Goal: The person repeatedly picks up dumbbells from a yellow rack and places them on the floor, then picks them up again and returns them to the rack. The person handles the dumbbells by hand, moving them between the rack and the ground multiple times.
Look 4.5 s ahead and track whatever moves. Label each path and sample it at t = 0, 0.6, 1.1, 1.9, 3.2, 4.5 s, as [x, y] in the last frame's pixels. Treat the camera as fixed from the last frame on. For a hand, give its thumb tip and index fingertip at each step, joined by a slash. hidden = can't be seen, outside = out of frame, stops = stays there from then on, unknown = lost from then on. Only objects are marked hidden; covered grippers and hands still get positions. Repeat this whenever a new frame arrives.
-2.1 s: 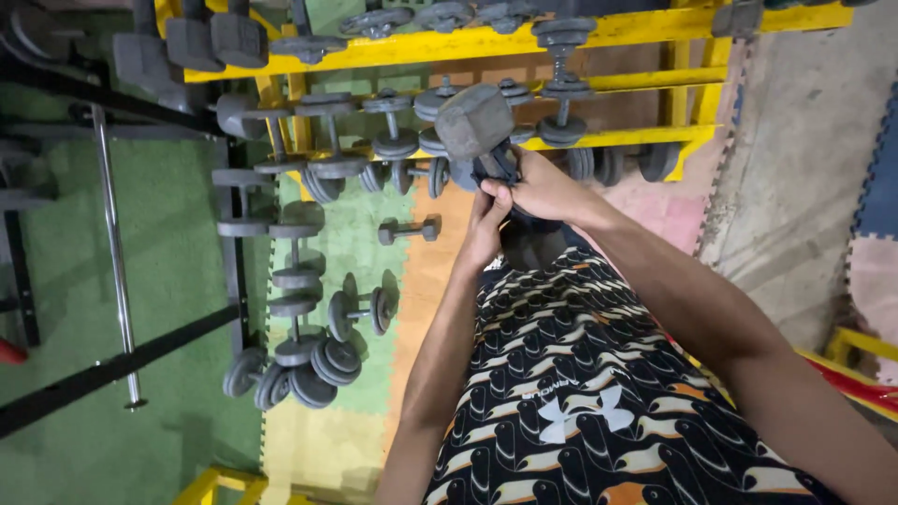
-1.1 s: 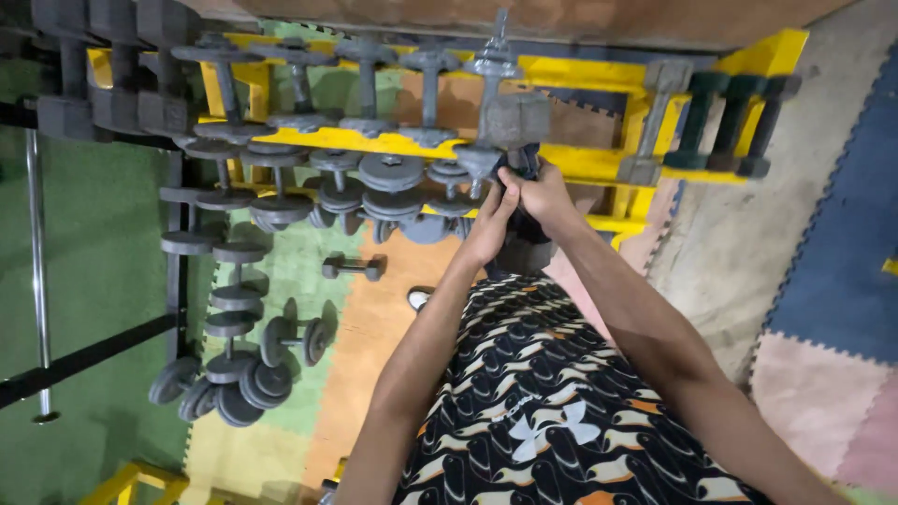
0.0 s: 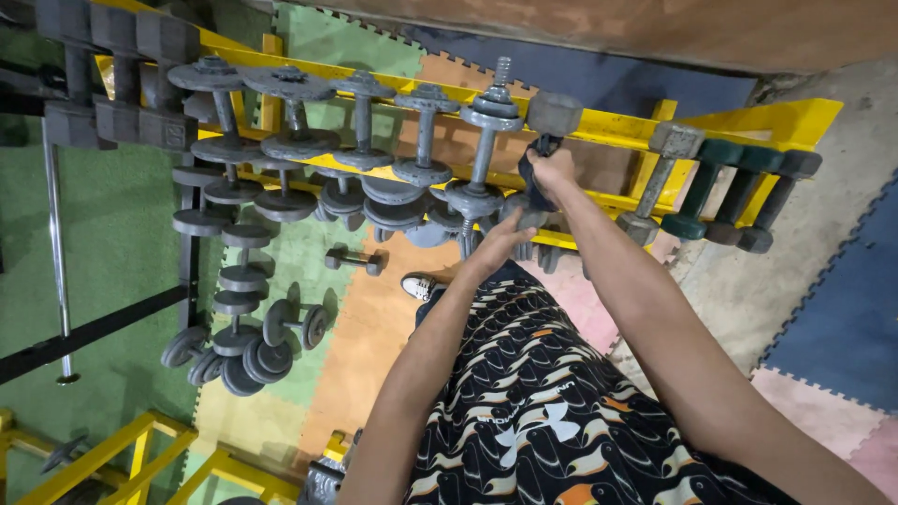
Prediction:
gray hex dumbbell: [542, 160] [551, 139] stops
gray hex dumbbell: [355, 260] [355, 260] [355, 260] [355, 260] [377, 255] [287, 333]
dark cleaning cloth: [532, 168] [531, 166] [400, 246] [340, 281] [379, 257] [286, 318]
left hand: [533, 229]/[520, 209] [490, 222]/[483, 202] [369, 287]/[374, 267] [327, 330]/[332, 323] [363, 285]/[365, 282] [288, 347]/[296, 318]
right hand: [527, 152]/[539, 158] [520, 171]/[534, 161] [387, 256]/[390, 229] [333, 291]/[340, 277] [377, 258]/[380, 250] [283, 334]/[281, 318]

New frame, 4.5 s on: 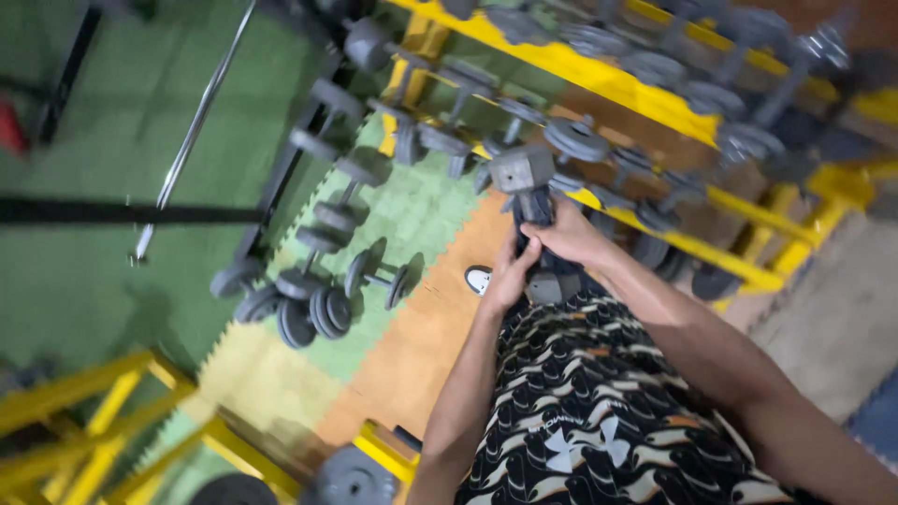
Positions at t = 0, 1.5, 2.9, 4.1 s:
gray hex dumbbell: [536, 224] [886, 215] outside [884, 106]
dark cleaning cloth: [533, 209] outside outside outside
left hand: [537, 239]/[530, 217] [886, 226]/[853, 201] outside/[868, 105] [855, 171]/[818, 117]
right hand: [526, 227]/[523, 208] [885, 203]/[891, 194] outside outside

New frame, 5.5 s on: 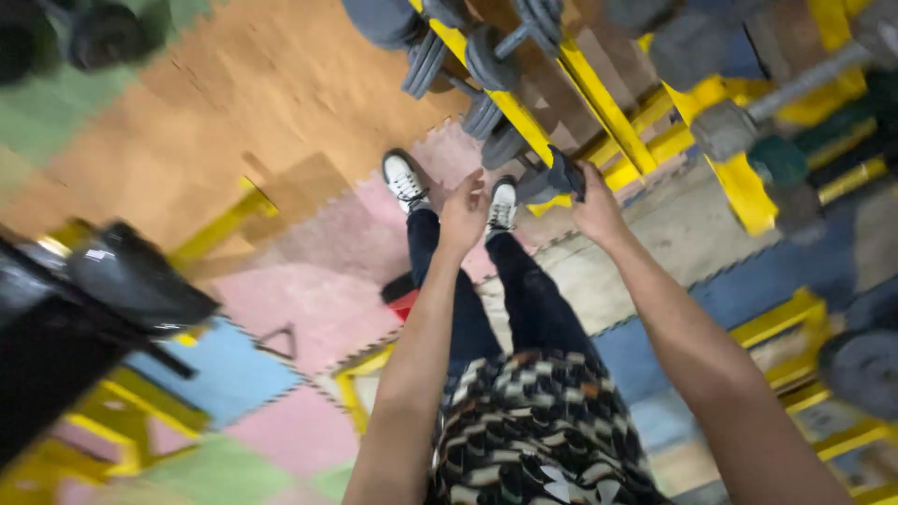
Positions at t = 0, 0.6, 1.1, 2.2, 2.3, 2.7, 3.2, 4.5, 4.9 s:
dark cleaning cloth: [567, 175] [455, 69] [492, 113] [476, 50] [493, 71] [485, 69] [541, 129] [465, 56] [533, 76]
left hand: [486, 192]/[479, 171] [446, 132]/[443, 120] [453, 111]/[449, 99] [475, 116]/[471, 104] [475, 118]/[470, 106] [475, 124]/[470, 110] [466, 120]/[455, 112] [481, 139]/[477, 132] [486, 143]/[483, 136]
right hand: [576, 192]/[578, 160] [479, 84]/[453, 54] [496, 137]/[490, 96] [477, 33]/[478, 28] [497, 67]/[499, 60] [485, 74]/[488, 57] [534, 158]/[517, 130] [466, 64]/[472, 37] [539, 88]/[540, 61]

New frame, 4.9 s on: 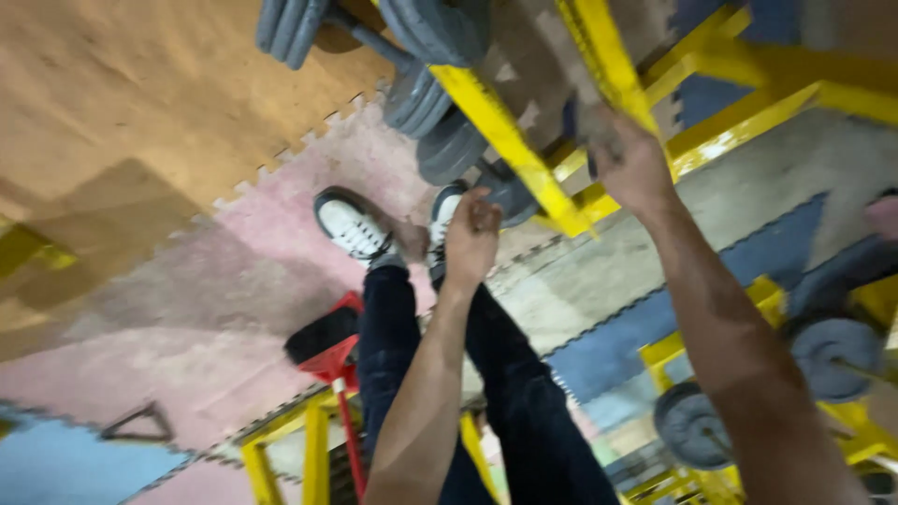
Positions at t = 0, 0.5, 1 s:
dark cleaning cloth: [584, 126] [620, 135] [586, 74]
right hand: [593, 148]/[595, 105] [629, 150]/[627, 114] [573, 94]/[589, 53]

